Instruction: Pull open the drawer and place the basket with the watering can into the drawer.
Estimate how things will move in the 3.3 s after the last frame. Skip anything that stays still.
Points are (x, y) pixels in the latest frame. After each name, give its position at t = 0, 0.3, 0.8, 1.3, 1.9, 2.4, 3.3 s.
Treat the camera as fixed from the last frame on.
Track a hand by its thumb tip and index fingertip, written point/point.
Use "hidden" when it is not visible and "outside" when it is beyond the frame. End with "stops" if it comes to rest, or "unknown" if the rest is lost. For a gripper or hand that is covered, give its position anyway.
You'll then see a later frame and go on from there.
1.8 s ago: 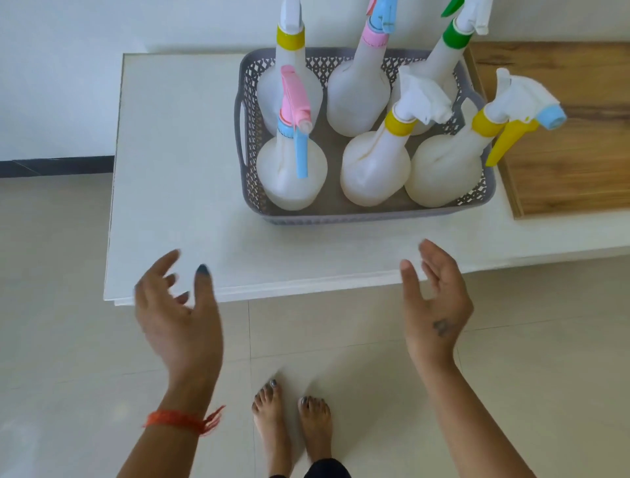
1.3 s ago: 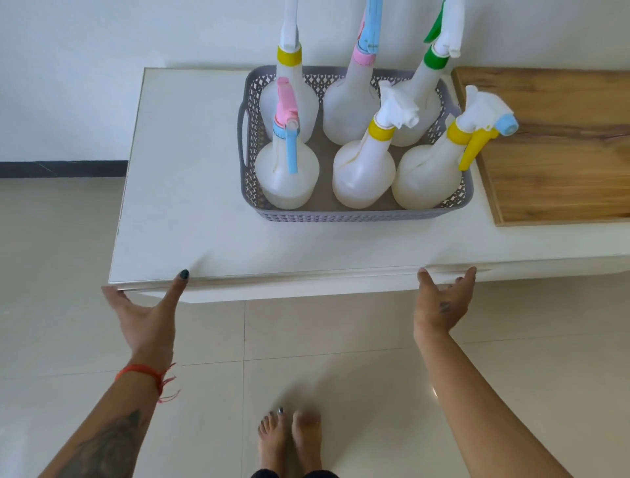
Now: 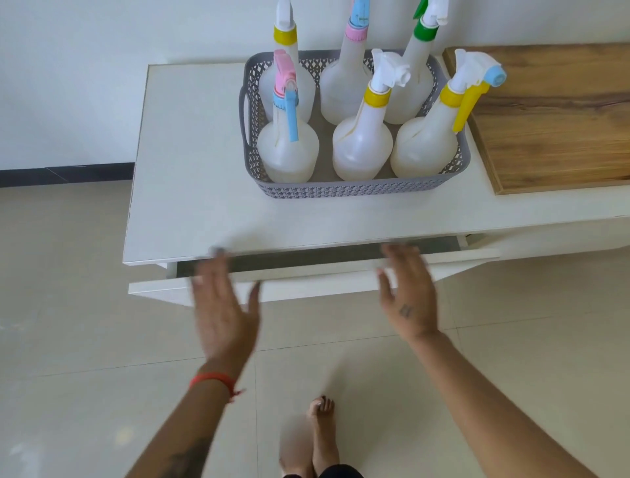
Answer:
white drawer: (315, 273) (315, 275) (317, 292) (327, 336) (332, 374) (336, 388) (333, 380)
left hand: (266, 282)/(233, 256) (308, 280)/(292, 254) (310, 330)/(295, 297) (319, 426)/(305, 381) outside/(314, 462) outside (256, 250)/(237, 224)
right hand: (378, 270)/(388, 248) (349, 270)/(351, 258) (359, 317)/(356, 305) (374, 406)/(370, 390) outside/(381, 469) outside (463, 242)/(479, 220)

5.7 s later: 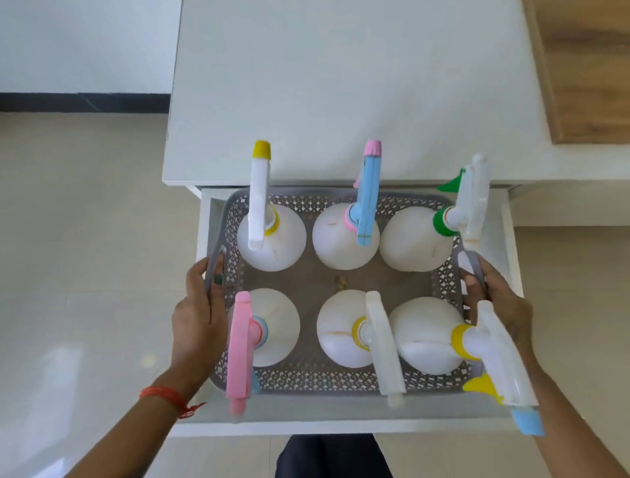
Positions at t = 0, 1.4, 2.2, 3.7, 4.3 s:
spray bottle with pink head and blue trigger: (258, 330) (288, 311) (297, 352) hidden hidden
grey plastic basket: (340, 291) (341, 282) (347, 333) (347, 333) hidden
white drawer: (354, 320) (354, 320) (354, 320) (353, 216) (348, 203)
left hand: (217, 282)/(211, 255) (261, 278)/(258, 268) (327, 457)/(327, 416) (337, 240)/(320, 203) (345, 219)/(320, 187)
right hand: (475, 278)/(474, 252) (417, 285)/(423, 269) (402, 457)/(408, 420) (376, 233)/(386, 205) (361, 220)/(379, 190)

